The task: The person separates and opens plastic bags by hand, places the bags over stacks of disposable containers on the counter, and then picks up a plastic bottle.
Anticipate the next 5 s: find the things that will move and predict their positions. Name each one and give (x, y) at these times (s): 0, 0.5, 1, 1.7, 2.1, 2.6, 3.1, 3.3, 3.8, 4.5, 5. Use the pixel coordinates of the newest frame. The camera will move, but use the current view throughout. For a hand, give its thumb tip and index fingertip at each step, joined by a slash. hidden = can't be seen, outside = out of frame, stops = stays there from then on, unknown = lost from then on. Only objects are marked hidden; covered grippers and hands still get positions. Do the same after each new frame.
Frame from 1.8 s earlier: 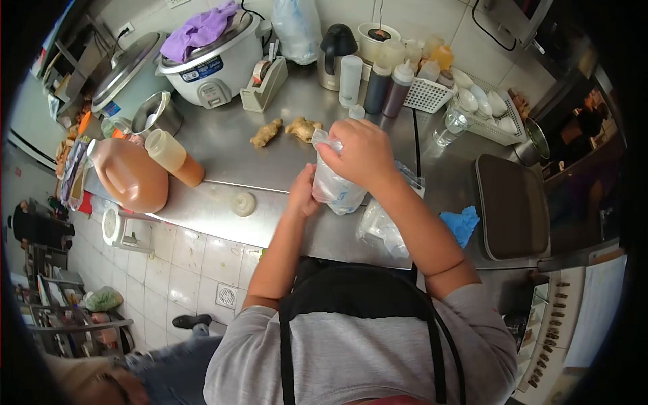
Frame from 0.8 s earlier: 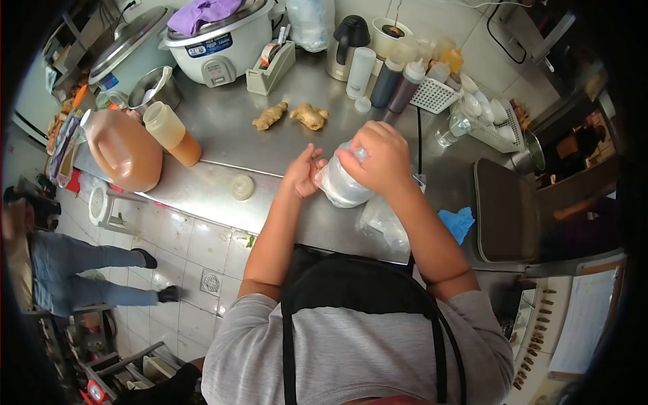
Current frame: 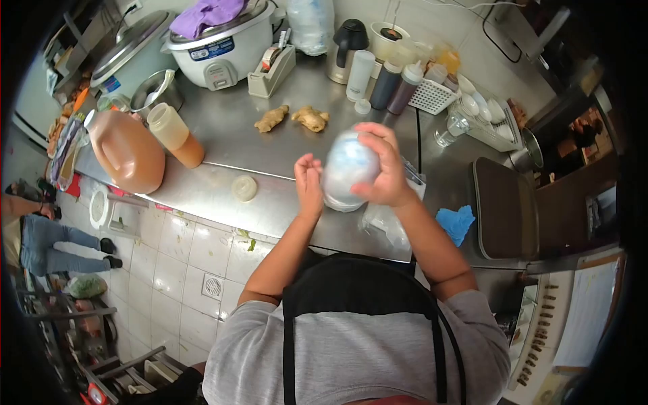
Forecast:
plastic-wrapped stack of white containers: (349, 170) (358, 162) (354, 137) stops
clear plastic bag with blue print: hidden hidden hidden hidden (404, 220) (401, 206) (388, 205) (340, 166) (341, 186) (327, 199) (305, 205)
flat pack of plastic bags: (389, 221) (389, 221) (389, 221) (414, 196) stops
left hand: (312, 166)/(309, 156) (360, 202)/(338, 152) (343, 219)/(329, 186) (389, 225)/(401, 207) (404, 240)/(417, 219) (393, 208)/(399, 200) (383, 228)/(382, 222) (367, 177)/(369, 180) (366, 196)/(367, 212) (389, 220)/(383, 214) (363, 193)/(357, 205)
right hand: (350, 187)/(363, 139) (347, 207)/(351, 167) (447, 207)/(459, 197) (398, 229)/(402, 221) (417, 242)/(425, 237) (443, 247)/(460, 227) (418, 184)/(422, 166) (412, 199)/(431, 163) (394, 196)/(391, 202) (371, 219)/(373, 216) (393, 211)/(402, 194)

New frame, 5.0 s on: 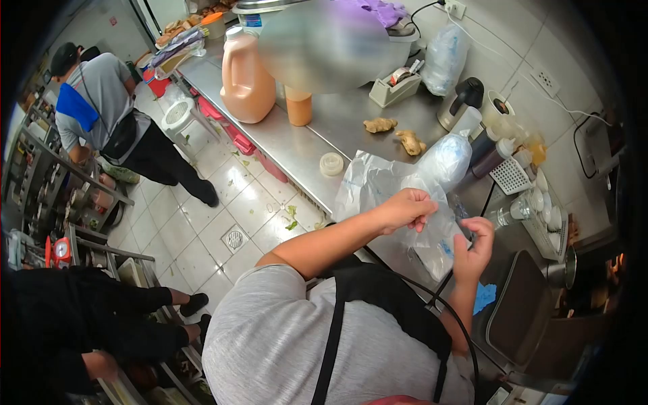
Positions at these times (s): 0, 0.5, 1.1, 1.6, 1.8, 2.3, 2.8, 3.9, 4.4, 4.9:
plastic-wrapped stack of white containers: (443, 164) (443, 164) (443, 164) (443, 164) (443, 164) (443, 164) (443, 169) (455, 180) (453, 174) (451, 172)
clear plastic bag with blue print: (390, 192) (402, 237) (427, 124) (441, 132) (449, 136) (433, 150) (435, 153) (451, 172) (447, 164) (448, 164)
left hand: (437, 206)/(428, 214) (459, 224)/(469, 203) (449, 141)/(461, 127) (420, 150)/(439, 154) (418, 156)/(432, 160) (421, 160)/(427, 163) (424, 141)/(429, 149) (418, 184)/(420, 191) (417, 176)/(424, 184) (422, 142)/(430, 163)
right hand: (452, 233)/(465, 222) (443, 238)/(442, 243) (456, 128)/(452, 129) (450, 152)/(442, 153) (450, 157)/(441, 157) (450, 164)/(445, 160) (449, 168)/(445, 166) (454, 210)/(446, 210) (458, 199)/(453, 194) (460, 175)/(451, 182)

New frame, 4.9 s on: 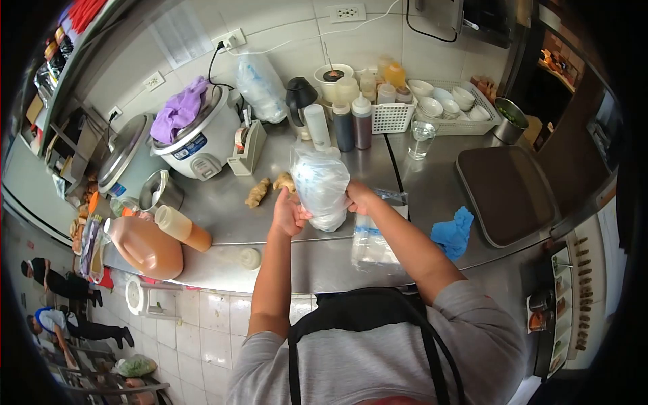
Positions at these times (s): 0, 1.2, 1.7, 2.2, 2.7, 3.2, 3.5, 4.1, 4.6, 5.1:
plastic-wrapped stack of white containers: (322, 189) (324, 190) (314, 198) (312, 196) (308, 195) (308, 195) (310, 192) (309, 201) (310, 199) (310, 194)
clear plastic bag with blue print: (320, 180) (323, 180) (309, 192) (309, 192) (303, 191) (305, 190) (307, 187) (306, 196) (308, 194) (308, 185)
left hand: (285, 187)/(308, 192) (306, 212)/(312, 214) (299, 204)/(307, 206) (295, 187)/(303, 190) (290, 205)/(300, 207) (294, 197)/(301, 202) (294, 202)/(299, 205) (293, 209)/(300, 208) (300, 205)/(306, 206) (300, 204)/(287, 193)
right hand: (337, 177)/(336, 190) (340, 189)/(338, 199) (288, 167)/(295, 156) (287, 176)/(297, 172) (289, 172)/(288, 164) (297, 177)/(289, 171) (303, 175)/(296, 170) (288, 178)/(297, 175) (292, 183)/(299, 180) (311, 213)/(316, 177)

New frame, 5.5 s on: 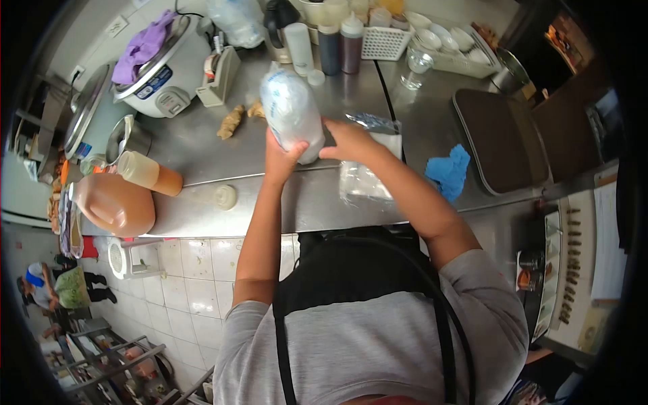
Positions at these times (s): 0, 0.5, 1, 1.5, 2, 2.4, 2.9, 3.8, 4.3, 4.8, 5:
clear plastic bag with blue print: hidden hidden hidden hidden (371, 187) (375, 178) (327, 174) (326, 183) (324, 201) (304, 199) (305, 203)
flat pack of plastic bags: (368, 167) (368, 167) (371, 151) stops
left hand: (308, 143)/(283, 119) (360, 197)/(348, 169) (361, 186)/(358, 182) (367, 198)/(367, 176) (366, 197)/(361, 171) (387, 201)/(378, 168) (316, 158)/(319, 147) (359, 227)/(361, 230) (340, 181)/(337, 188) (343, 202)/(338, 202) (359, 198)/(352, 197)
right hand: (323, 152)/(324, 116) (425, 186)/(428, 174) (368, 192)/(368, 182) (373, 190)/(372, 182) (374, 193)/(373, 190) (392, 156)/(379, 149) (350, 205)/(356, 169) (366, 178)/(369, 183) (358, 196)/(361, 202) (362, 184)/(365, 188) (354, 198)/(363, 198)

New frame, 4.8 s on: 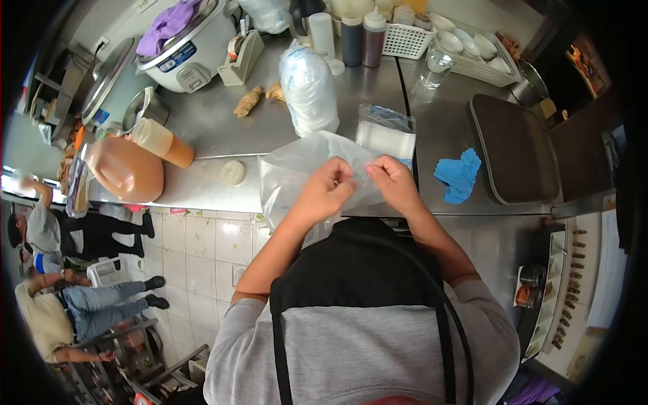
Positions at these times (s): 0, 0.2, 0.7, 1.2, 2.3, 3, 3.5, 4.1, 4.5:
plastic-wrapped stack of white containers: (309, 92) (309, 92) (309, 92) (309, 92) (309, 92) (309, 92) (309, 92) (320, 114) (325, 103)
clear plastic bag with blue print: (309, 177) (309, 181) (285, 177) (256, 163) (264, 79) (293, 83) (299, 88) (320, 104) (325, 94)
clear plastic bag with blue print: hidden hidden hidden hidden (253, 143) (288, 151) (278, 150) (273, 152) (289, 171)
left hand: (347, 183)/(342, 183) (363, 182)/(357, 181) (325, 151)/(323, 163) (328, 169)/(323, 151) (273, 105)/(271, 82) (282, 107)/(294, 105) (290, 118)/(293, 116) (300, 107)/(301, 116) (303, 131)/(306, 141)
right hand: (368, 169)/(370, 173) (359, 183)/(368, 183) (329, 184)/(332, 159) (332, 167)/(336, 164) (297, 62)/(291, 65) (313, 97)/(318, 97) (322, 98)/(318, 103) (328, 99)/(326, 103) (357, 124)/(351, 132)

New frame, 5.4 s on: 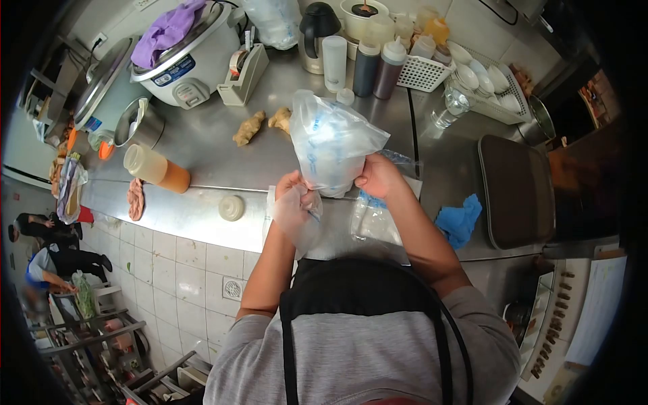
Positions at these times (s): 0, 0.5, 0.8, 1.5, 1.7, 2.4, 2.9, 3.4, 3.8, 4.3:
plastic-wrapped stack of white containers: (331, 150) (327, 156) (326, 159) (325, 168) stops
clear plastic bag with blue print: (297, 218) (264, 181) (279, 190) (238, 221) (236, 239) (285, 221) (284, 267) (273, 180) (297, 115) (314, 125)
left hand: (304, 173)/(308, 182) (299, 147)/(303, 151) (305, 150)/(310, 148) (294, 186)/(290, 182) (288, 198)/(280, 194) (290, 220)/(291, 230) (286, 258)/(286, 238) (274, 178)/(300, 160) (292, 127)/(318, 126) (301, 156)/(320, 156)
right hand: (361, 147)/(353, 149) (342, 148)/(336, 150) (340, 142)/(333, 144) (310, 212)/(312, 209) (310, 226)/(319, 226) (340, 211)/(345, 208) (320, 255)/(326, 251) (363, 150)/(350, 152) (349, 120)/(340, 120) (342, 144)/(335, 146)

